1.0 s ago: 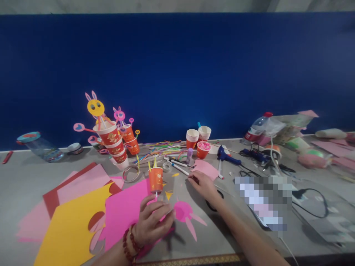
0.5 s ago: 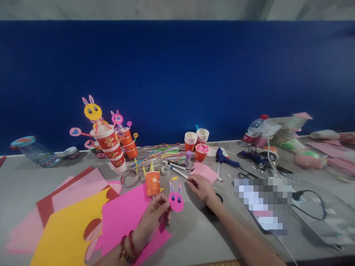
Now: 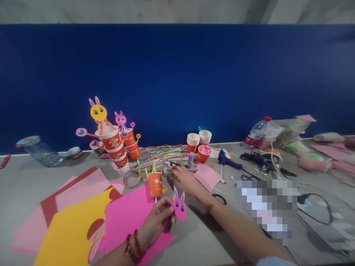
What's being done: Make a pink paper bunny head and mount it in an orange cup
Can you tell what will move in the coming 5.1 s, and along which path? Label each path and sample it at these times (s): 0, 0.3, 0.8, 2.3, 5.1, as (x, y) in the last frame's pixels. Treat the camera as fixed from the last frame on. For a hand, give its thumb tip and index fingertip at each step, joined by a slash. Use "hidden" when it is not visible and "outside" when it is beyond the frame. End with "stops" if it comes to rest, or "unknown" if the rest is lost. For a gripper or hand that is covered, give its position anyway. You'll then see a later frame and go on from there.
pink paper bunny head: (180, 208) (182, 215) (183, 217) (137, 199) hidden
purple glue stick: (191, 160) (191, 160) (192, 159) (192, 217) (172, 208)
left hand: (174, 207)/(172, 208) (176, 213)/(173, 213) (178, 213)/(176, 213) (141, 193)/(141, 197) unknown
right hand: (173, 177)/(170, 174) (178, 185)/(174, 178) (191, 163)/(191, 158) (192, 216)/(188, 215) (175, 214)/(171, 209)

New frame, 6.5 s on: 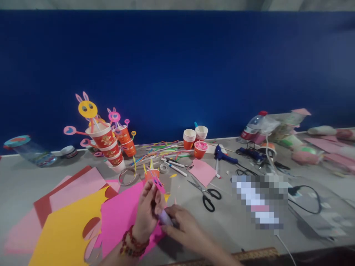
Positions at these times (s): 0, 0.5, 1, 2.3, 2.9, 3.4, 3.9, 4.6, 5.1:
pink paper bunny head: (159, 185) (160, 180) (170, 183) (183, 196) (184, 198) stops
purple glue stick: (166, 219) (186, 155) stops
large thin tape roll: (128, 176) (128, 176) (128, 176) (126, 179) (158, 195) (164, 197) (164, 197) (165, 198) (140, 189)
left hand: (153, 183)/(153, 187) (155, 182)/(153, 185) (163, 185)/(161, 188) (124, 186)/(128, 187) (156, 214)/(157, 209) (164, 215)/(167, 216) (165, 213)/(168, 214) (163, 210)/(168, 213) (133, 198)/(137, 201)
right hand: (164, 224)/(163, 215) (184, 157)/(185, 157) (185, 178)/(184, 178) (185, 200)/(188, 202) (167, 205)/(165, 185) (176, 205)/(174, 199) (178, 200)/(177, 200) (175, 208)/(174, 209) (194, 203)/(194, 207)

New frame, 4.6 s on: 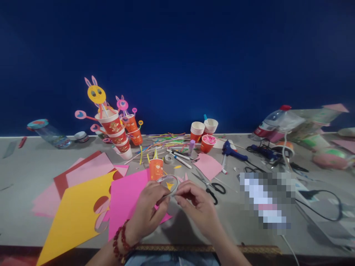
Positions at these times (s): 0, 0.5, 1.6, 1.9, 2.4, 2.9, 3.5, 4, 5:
pink paper bunny head: (186, 182) (186, 182) (186, 184) (186, 183) (187, 187) (186, 186) (187, 187) (175, 179) (174, 174)
large thin tape roll: (168, 186) (145, 175) (125, 177) stops
left hand: (166, 197)/(170, 199) (138, 182)/(141, 186) (182, 206)/(188, 195) (184, 207)/(189, 195) (183, 208)/(188, 196) (183, 207)/(187, 195) (181, 207)/(187, 196) (175, 180)/(173, 185) (172, 182)/(173, 189)
right hand: (177, 196)/(177, 196) (197, 193)/(197, 197) (191, 186)/(189, 180) (192, 186)/(189, 182) (198, 188)/(192, 188) (192, 187)/(192, 185) (192, 186)/(192, 185) (178, 177)/(181, 174) (179, 180)/(175, 181)

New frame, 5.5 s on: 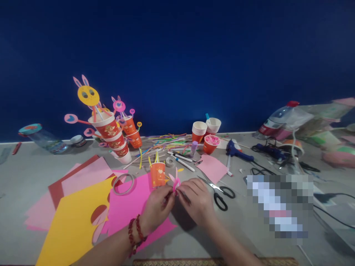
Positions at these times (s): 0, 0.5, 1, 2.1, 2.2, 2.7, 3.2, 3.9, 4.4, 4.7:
pink paper bunny head: (176, 184) (175, 184) (175, 185) (175, 186) (175, 185) (175, 185) (176, 184) (178, 185) (178, 186) (175, 200)
left hand: (173, 193)/(175, 199) (173, 193)/(175, 199) (173, 194)/(174, 200) (173, 194)/(174, 201) (173, 195)/(174, 201) (173, 194)/(174, 201) (172, 194)/(174, 200) (173, 194)/(175, 200) (172, 186)/(173, 194) (177, 197)/(176, 205)
right hand: (181, 190)/(177, 191) (180, 190)/(177, 191) (180, 191)/(177, 192) (181, 192)/(177, 193) (181, 191)/(178, 193) (181, 191)/(178, 195) (181, 191)/(178, 193) (181, 192)/(178, 195) (198, 175)/(196, 178) (182, 192)/(180, 191)

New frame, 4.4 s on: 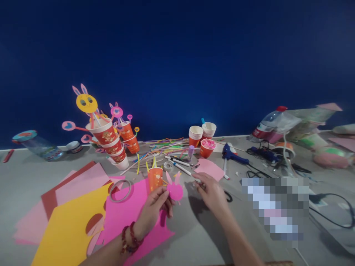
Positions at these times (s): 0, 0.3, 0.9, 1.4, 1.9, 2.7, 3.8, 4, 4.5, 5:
pink paper bunny head: (175, 191) (173, 205) (192, 180) (191, 184) (193, 189) (180, 185) (170, 178) stops
orange paper cup with straws: (156, 179) (156, 179) (156, 179) (155, 187) (180, 233) (171, 228) stops
left hand: (169, 191)/(171, 200) (174, 203)/(174, 211) (151, 173)/(144, 169) (157, 180)/(148, 162) (179, 237)/(175, 189) (176, 191)/(177, 191) (167, 182)/(175, 187) (167, 182)/(175, 188) (168, 182)/(175, 187) (171, 183)/(175, 187)
right hand: (195, 180)/(194, 182) (180, 198)/(177, 196) (200, 180)/(201, 185) (198, 183)/(198, 187) (197, 186)/(197, 189) (185, 182)/(186, 188) (175, 172)/(179, 178) (175, 173)/(179, 180) stops

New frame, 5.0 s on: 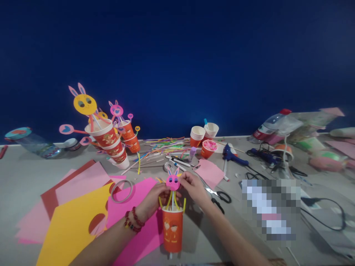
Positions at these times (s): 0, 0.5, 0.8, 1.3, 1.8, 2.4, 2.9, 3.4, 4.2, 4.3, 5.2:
left hand: (173, 187)/(177, 190) (176, 188)/(176, 190) (175, 187)/(176, 190) (174, 186)/(178, 192) (176, 189)/(179, 191) stops
right hand: (178, 178)/(181, 183) (179, 178)/(182, 183) (179, 178)/(181, 183) (173, 184)/(176, 184) stops

